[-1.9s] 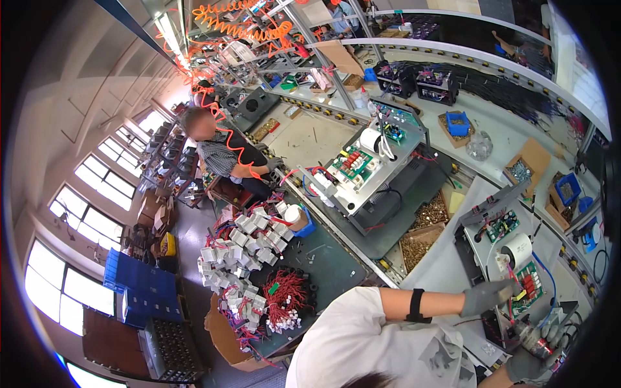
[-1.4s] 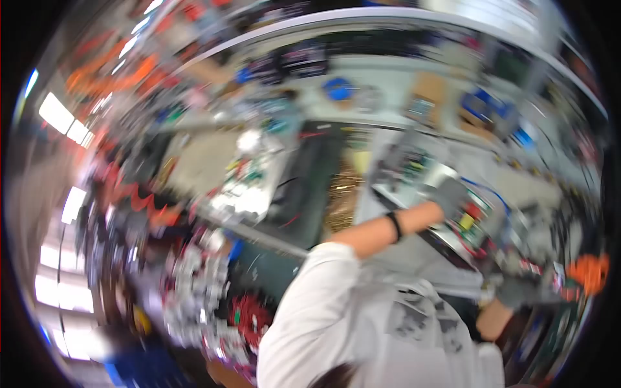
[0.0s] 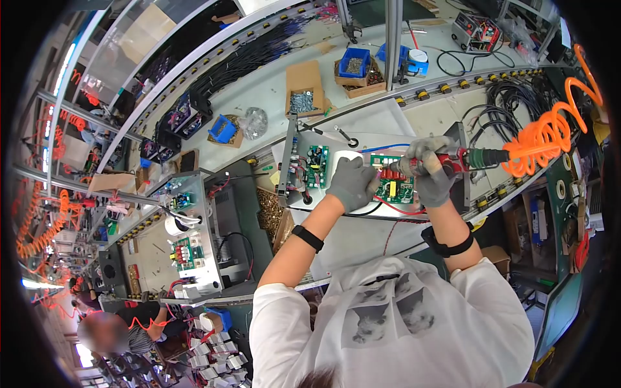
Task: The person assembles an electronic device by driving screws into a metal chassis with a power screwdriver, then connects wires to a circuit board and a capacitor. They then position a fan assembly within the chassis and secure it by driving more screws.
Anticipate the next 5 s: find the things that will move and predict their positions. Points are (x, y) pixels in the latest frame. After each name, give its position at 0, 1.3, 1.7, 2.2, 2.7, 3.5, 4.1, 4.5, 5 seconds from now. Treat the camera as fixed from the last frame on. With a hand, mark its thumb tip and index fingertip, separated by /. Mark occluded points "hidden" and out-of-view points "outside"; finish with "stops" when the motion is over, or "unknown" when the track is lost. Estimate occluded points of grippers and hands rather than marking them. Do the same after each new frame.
red pneumatic screwdriver: (451, 161) (396, 137) (391, 131) (398, 139) (388, 138) (459, 183) (455, 186) (464, 165) (439, 149)
blue wire: (390, 146) (390, 146) (390, 146) (390, 146) (390, 146) (390, 146) (390, 146) (408, 148) (393, 156)
left hand: (377, 182)/(372, 177) (364, 179)/(365, 175) (365, 177)/(365, 173) (366, 177)/(365, 175) (364, 181)/(364, 174) (376, 198)/(371, 187) (377, 193)/(376, 188) (380, 149)/(379, 147) (376, 161)/(377, 155)
right hand: (426, 154)/(433, 148) (367, 147)/(372, 140) (366, 139)/(372, 129) (367, 144)/(374, 138) (360, 148)/(366, 142) (481, 161)/(471, 153) (477, 165)/(468, 161) (472, 146)/(467, 141) (429, 133)/(432, 126)

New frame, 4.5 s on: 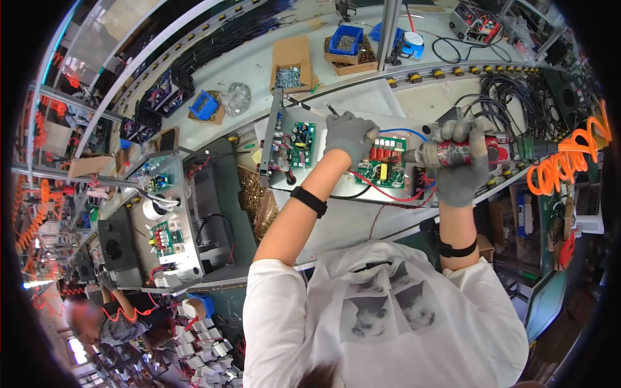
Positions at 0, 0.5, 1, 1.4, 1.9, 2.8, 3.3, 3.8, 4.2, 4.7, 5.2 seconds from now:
red pneumatic screwdriver: (468, 152) (441, 132) (415, 126) (409, 124) (399, 113) (388, 111) (523, 200) (477, 235) (450, 228) hidden hidden
blue wire: (402, 130) (388, 138) (374, 137) (369, 135) (371, 134) (426, 148) (413, 139) stops
twisted red and black fan wire: (376, 218) (376, 218) (376, 218) (376, 218) (376, 218) (376, 218) (376, 218) (376, 218) (376, 218) (382, 208) (358, 222)
left hand: (372, 129)/(370, 127) (367, 141)/(369, 135) (361, 141)/(364, 133) (357, 142)/(359, 133) (356, 143)/(359, 133) (355, 147)/(358, 138) (365, 150)/(362, 143) (353, 218)/(340, 196) (356, 226)/(344, 207) (382, 232)/(371, 226) (315, 277)/(311, 274)
right hand: (478, 133)/(473, 128) (431, 115)/(434, 108) (392, 120)/(400, 109) (377, 123)/(385, 109) (368, 117)/(377, 103) (358, 120)/(363, 113) (514, 188)/(519, 167) (466, 232)/(473, 225) (441, 230)/(450, 225) (429, 248)/(428, 243) (402, 250)/(396, 238)

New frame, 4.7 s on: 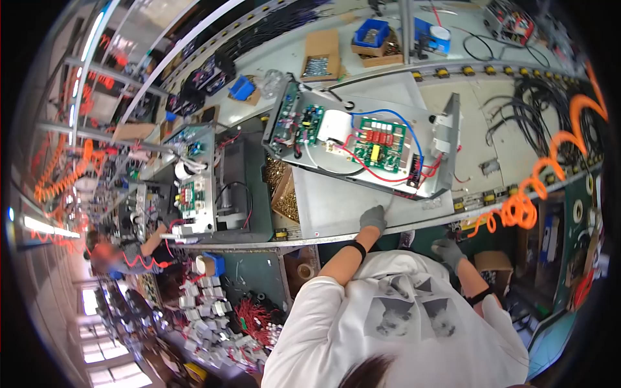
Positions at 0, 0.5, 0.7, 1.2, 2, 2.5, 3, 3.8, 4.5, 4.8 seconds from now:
metal chassis with circuit boards: (359, 143) (359, 143) (359, 143) (359, 143) (347, 147) (354, 150) (399, 150) (417, 143) (485, 141) (520, 146)
twisted red and black fan wire: (392, 199) (358, 203) (348, 217) (352, 162) hidden hidden (342, 158) stops
gray padded work board: (349, 194) (349, 194) (349, 194) (349, 194) (349, 194) (349, 194) (349, 194) (332, 159) (362, 148) (381, 147)
black cable with red lead: hidden hidden hidden hidden (434, 146) (463, 165) hidden hidden hidden hidden
left hand: (386, 222)/(378, 214) (304, 246)/(302, 243) (259, 260)/(258, 257) (268, 189)/(253, 170) (264, 98)/(260, 102) (275, 94)/(273, 96) (295, 86)/(290, 88) (312, 184)/(296, 184) (342, 194)/(340, 200) (322, 161)/(319, 155)
right hand: (433, 248)/(433, 243) (390, 237)/(389, 225) (350, 230)/(346, 201) (347, 136)/(338, 144) (452, 173)/(458, 169) (499, 157)/(500, 162) (474, 155)/(461, 149) (428, 168)/(424, 164) (536, 172)/(537, 175) (570, 175)/(576, 180)

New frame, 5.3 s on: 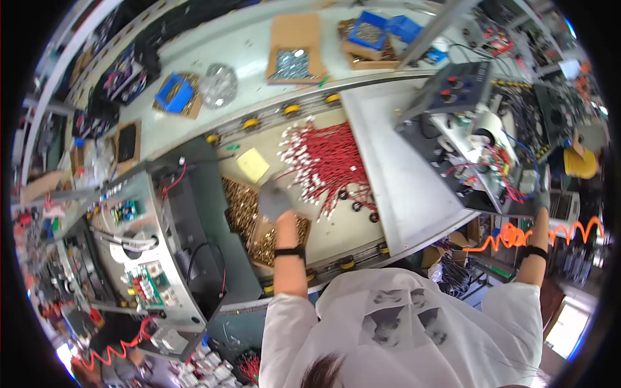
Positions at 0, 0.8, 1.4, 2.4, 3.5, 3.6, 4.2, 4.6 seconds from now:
metal chassis with circuit boards: (475, 145) (433, 149) (435, 155) stops
twisted red and black jumper wire: (296, 170) (398, 245) (395, 243) (411, 140) hidden hidden hidden hidden
left hand: (274, 184)/(272, 178) (318, 300)/(313, 282) (386, 266)/(372, 250) (328, 258)/(324, 247) (327, 258)/(322, 247) (346, 255)/(342, 245) (415, 250)/(414, 242) (399, 244)/(396, 228)
right hand: (535, 184)/(537, 182) (527, 208)/(540, 197) (424, 227)/(417, 223) (414, 115)/(413, 111) (470, 177)/(464, 164) (464, 193)/(459, 185) (432, 231)/(418, 217) (422, 229)/(419, 213)

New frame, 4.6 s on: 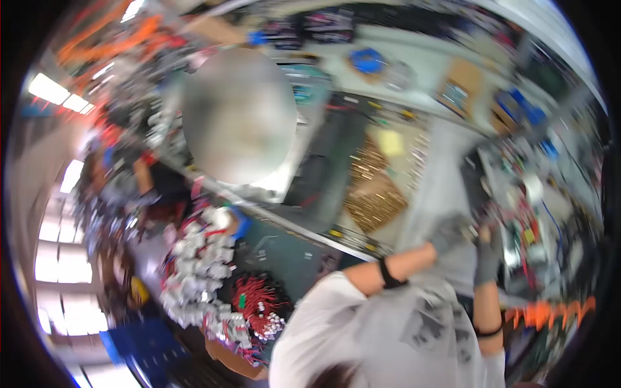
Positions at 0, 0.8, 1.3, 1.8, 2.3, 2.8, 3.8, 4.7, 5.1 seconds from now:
twisted red and black fan wire: (491, 209) (499, 210) (499, 210) (499, 210) (499, 210) (492, 232) hidden hidden hidden
left hand: (466, 236)/(471, 221) (453, 219)/(457, 206) (442, 221)/(445, 213) (445, 222)/(448, 215) (524, 256)/(525, 250) (517, 260)/(516, 261) (511, 266)/(509, 268) (515, 241)/(513, 249) (529, 204)/(529, 199)
right hand: (487, 231)/(490, 221) (538, 240)/(536, 237) (526, 240)/(525, 236) (526, 237)/(525, 233) (530, 238)/(527, 231) (524, 236)/(524, 230) (521, 243)/(522, 234) (524, 254)/(524, 235) (565, 268)/(579, 253)

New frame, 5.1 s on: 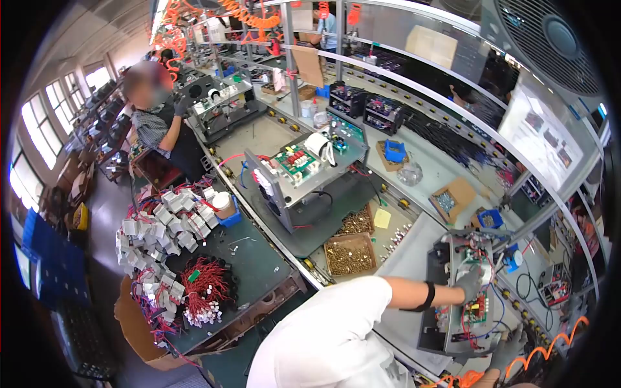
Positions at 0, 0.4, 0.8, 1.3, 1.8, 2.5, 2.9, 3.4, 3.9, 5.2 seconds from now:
metal chassis with circuit boards: (464, 291) (468, 295) (464, 299) hidden hidden (410, 247) (430, 253) (441, 255) stops
black cable with red lead: hidden hidden hidden hidden hidden hidden (452, 286) (452, 286) (394, 283) (386, 259)
left hand: (480, 279)/(481, 277) (485, 288)/(486, 265) (480, 290)/(481, 265) (478, 273)/(488, 265) (432, 287)/(439, 253) (398, 274)/(398, 241) (401, 257)/(396, 226) (413, 208)/(422, 199) (369, 279)/(377, 269) (398, 296)/(404, 293)
right hand: (508, 336)/(524, 323) (504, 340)/(517, 336) (503, 349)/(503, 344) (478, 352)/(478, 348) (417, 319)/(419, 307) (486, 276)/(496, 276) (487, 275)/(493, 272) (461, 317)/(470, 320) (390, 302)/(401, 293) (414, 307)/(414, 297)

